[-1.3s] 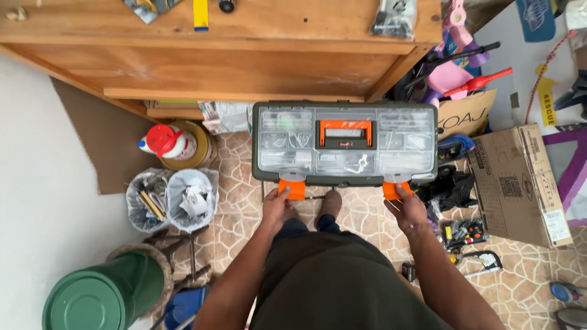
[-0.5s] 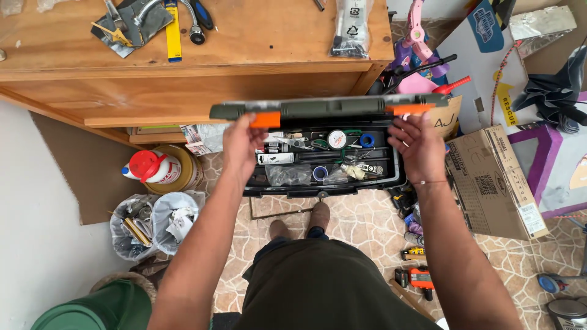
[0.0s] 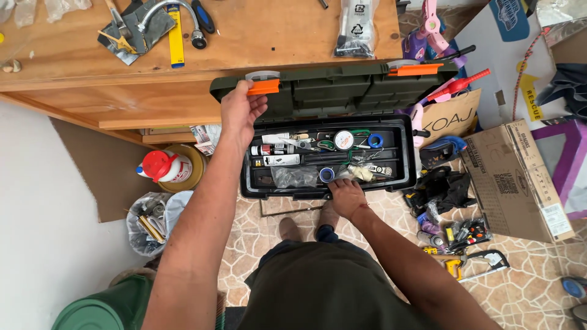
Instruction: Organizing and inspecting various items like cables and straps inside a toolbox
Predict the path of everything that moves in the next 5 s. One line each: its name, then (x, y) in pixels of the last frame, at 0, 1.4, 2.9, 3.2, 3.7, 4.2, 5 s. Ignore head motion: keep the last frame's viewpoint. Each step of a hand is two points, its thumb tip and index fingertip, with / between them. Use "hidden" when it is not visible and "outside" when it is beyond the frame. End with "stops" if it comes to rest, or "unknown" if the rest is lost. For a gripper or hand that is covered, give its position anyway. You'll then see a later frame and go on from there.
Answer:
green and black toolbox with orange latches: (328, 130) (318, 129) (308, 127) stops
black tool tray with small supplies: (325, 156) (325, 156) (325, 156) (325, 156) (324, 164) (324, 164) (342, 173)
left hand: (252, 81)/(255, 88) (241, 80)/(244, 86) (254, 249)/(252, 248) (257, 237)/(256, 235) (241, 255)/(243, 255) (241, 265)/(243, 264) (252, 224)/(248, 209)
right hand: (332, 195)/(330, 184) (342, 205)/(333, 189) (372, 282)/(377, 276) (356, 233)/(361, 236) (308, 164)/(319, 159) (301, 164)/(318, 168) (311, 177)/(337, 177)

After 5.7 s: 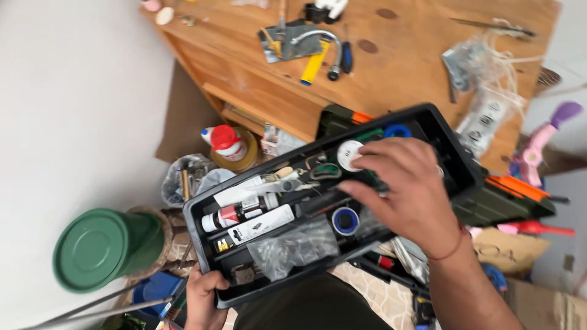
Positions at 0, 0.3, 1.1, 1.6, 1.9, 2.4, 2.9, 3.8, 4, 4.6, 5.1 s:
black tool tray with small supplies: (330, 202) (308, 149) (225, 33) outside outside outside (266, 5) (276, 27) stops
white supply hose in plastic packaging: hidden hidden (374, 216) (374, 216) (374, 216) (374, 216) (374, 216) (374, 216) (374, 216) (376, 222) (399, 247)
curved chrome faucet spout: (330, 39) (330, 39) (330, 39) (330, 39) (356, 51) (388, 71) (393, 76) stops
gray sandpaper sheets: (289, 42) (289, 42) (300, 39) (307, 37) (329, 40) (361, 58) (367, 62) (353, 62) stops
flat yellow blade package: (315, 63) (315, 63) (315, 63) (315, 63) (345, 73) (368, 87) (372, 88) (359, 84) stops
blue and black screwdriver: (347, 55) (347, 55) (347, 55) (347, 55) (371, 79) (409, 98) (456, 91) stops
white plastic tap: (330, 7) (330, 7) (330, 7) (330, 7) outside (387, 4) (391, 6) (400, 14) stops
left hand: (227, 283)/(220, 269) (197, 239)/(192, 228) (144, 107)/(136, 95) (167, 68)/(154, 63) (185, 69)/(178, 60) (222, 75)/(215, 62) (250, 86)/(238, 82) (277, 131)/(288, 126) (294, 149)/(306, 147) (305, 218)/(307, 211) (318, 232)/(320, 200)
right hand: (340, 187)/(351, 165) (301, 121)/(311, 112) (275, 73)/(280, 65) (258, 33)/(265, 17) (280, 34)/(290, 17) (313, 35)/(332, 22) (315, 43)/(332, 27) (377, 226)/(382, 226) (381, 234)/(386, 231) (382, 229)/(388, 220) (398, 247)/(394, 238)

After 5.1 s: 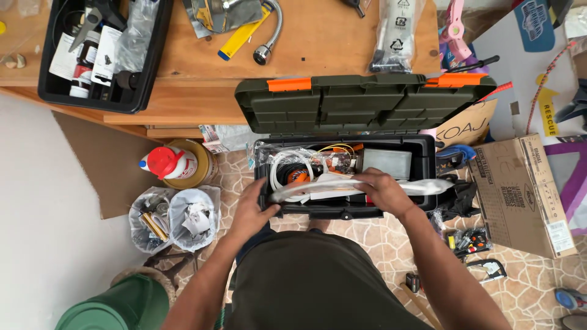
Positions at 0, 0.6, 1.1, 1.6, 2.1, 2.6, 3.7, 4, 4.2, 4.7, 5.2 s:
white supply hose in plastic packaging: (358, 185) (369, 139) (254, 41) (152, 6) outside (339, 3) outside stops
wooden paintbrushes with white paper: (332, 186) (332, 186) (332, 186) (332, 186) (332, 186) (332, 186) (346, 185) (342, 156) (332, 138) (322, 125) (306, 129)
left hand: (279, 210)/(267, 179) (270, 179)/(274, 182) (204, 176)/(213, 192) (168, 118)/(182, 137) (267, 13)/outside (327, 52)/(316, 26) (280, 222)/(285, 214) (318, 211)/(315, 200) (340, 183)/(341, 166) (320, 159)/(325, 164) (310, 156)/(311, 169)
right hand: (358, 185)/(351, 178) (389, 145)/(395, 122) (436, 155)/(436, 150) (367, 174)/(367, 167) (377, 185)/(375, 178) (385, 200)/(388, 193) (355, 192)/(353, 185) (350, 169)/(355, 163) (325, 151)/(327, 140) (340, 141)/(335, 129) (316, 139)/(319, 124)

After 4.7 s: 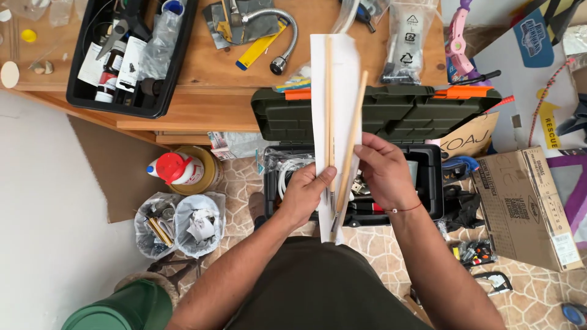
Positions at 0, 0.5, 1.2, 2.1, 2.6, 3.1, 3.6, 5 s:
wooden paintbrushes with white paper: (336, 133) (321, 136) (256, 124) (257, 145) (240, 160) (243, 145) (228, 40) (213, 3)
long clear plastic bag with teal label: (286, 159) (286, 159) (286, 159) (286, 159) (286, 159) (286, 159) (286, 159) (308, 161)
left hand: (334, 165)/(339, 170) (326, 162)/(327, 175) (283, 144)/(278, 138) (299, 169)/(293, 161) (260, 167)/(263, 160) (263, 165)/(262, 155) (219, 171)/(221, 162) (274, 166)/(267, 165)
right hand: (353, 149)/(348, 138) (331, 146)/(334, 132) (326, 184)/(320, 174) (306, 191)/(308, 186) (298, 209)/(306, 191) (276, 192)/(274, 183) (243, 85)/(250, 68) (352, 214)/(349, 209)

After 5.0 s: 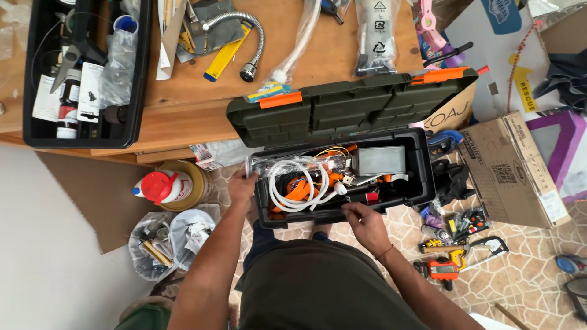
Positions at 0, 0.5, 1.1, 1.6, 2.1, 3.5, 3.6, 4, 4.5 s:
long clear plastic bag with teal label: (293, 164) (326, 150) (354, 168) (352, 149) (289, 160) outside stops
left hand: (260, 173)/(253, 173) (254, 182)/(250, 173) (254, 175)/(243, 161) (260, 190)/(243, 164) (174, 215)/(175, 215) outside (30, 90)/(19, 80) (270, 175)/(264, 158) (279, 212)/(275, 201)
right hand: (346, 212)/(342, 207) (341, 181)/(368, 156) (358, 185)/(366, 118) (361, 142)/(353, 143) (335, 136)/(330, 145) (231, 154)/(227, 171) (253, 151)/(246, 159) (347, 165)/(344, 167) (320, 208)/(305, 200)

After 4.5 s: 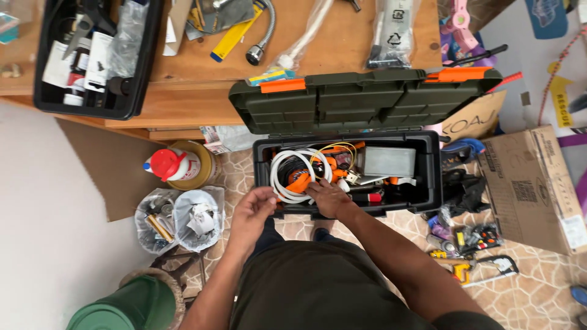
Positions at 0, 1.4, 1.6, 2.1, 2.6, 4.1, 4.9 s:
coiled white hose: (301, 175) (304, 175) (304, 174) (339, 152) (359, 137) (370, 144) (380, 134)
coiled yellow wire: (338, 153) (338, 153) (338, 153) (336, 163) (341, 162) (280, 144) (315, 158)
left hand: (274, 199)/(272, 188) (258, 221)/(257, 212) (260, 217)/(259, 209) (278, 208)/(279, 199) (323, 204)/(313, 175) (210, 164)/(225, 145) (258, 178)/(267, 165)
right hand: (320, 202)/(307, 191) (306, 203)/(302, 197) (305, 203)/(298, 194) (347, 169)/(340, 149) (382, 153)/(382, 126) (419, 151)/(405, 126) (443, 144)/(425, 114)

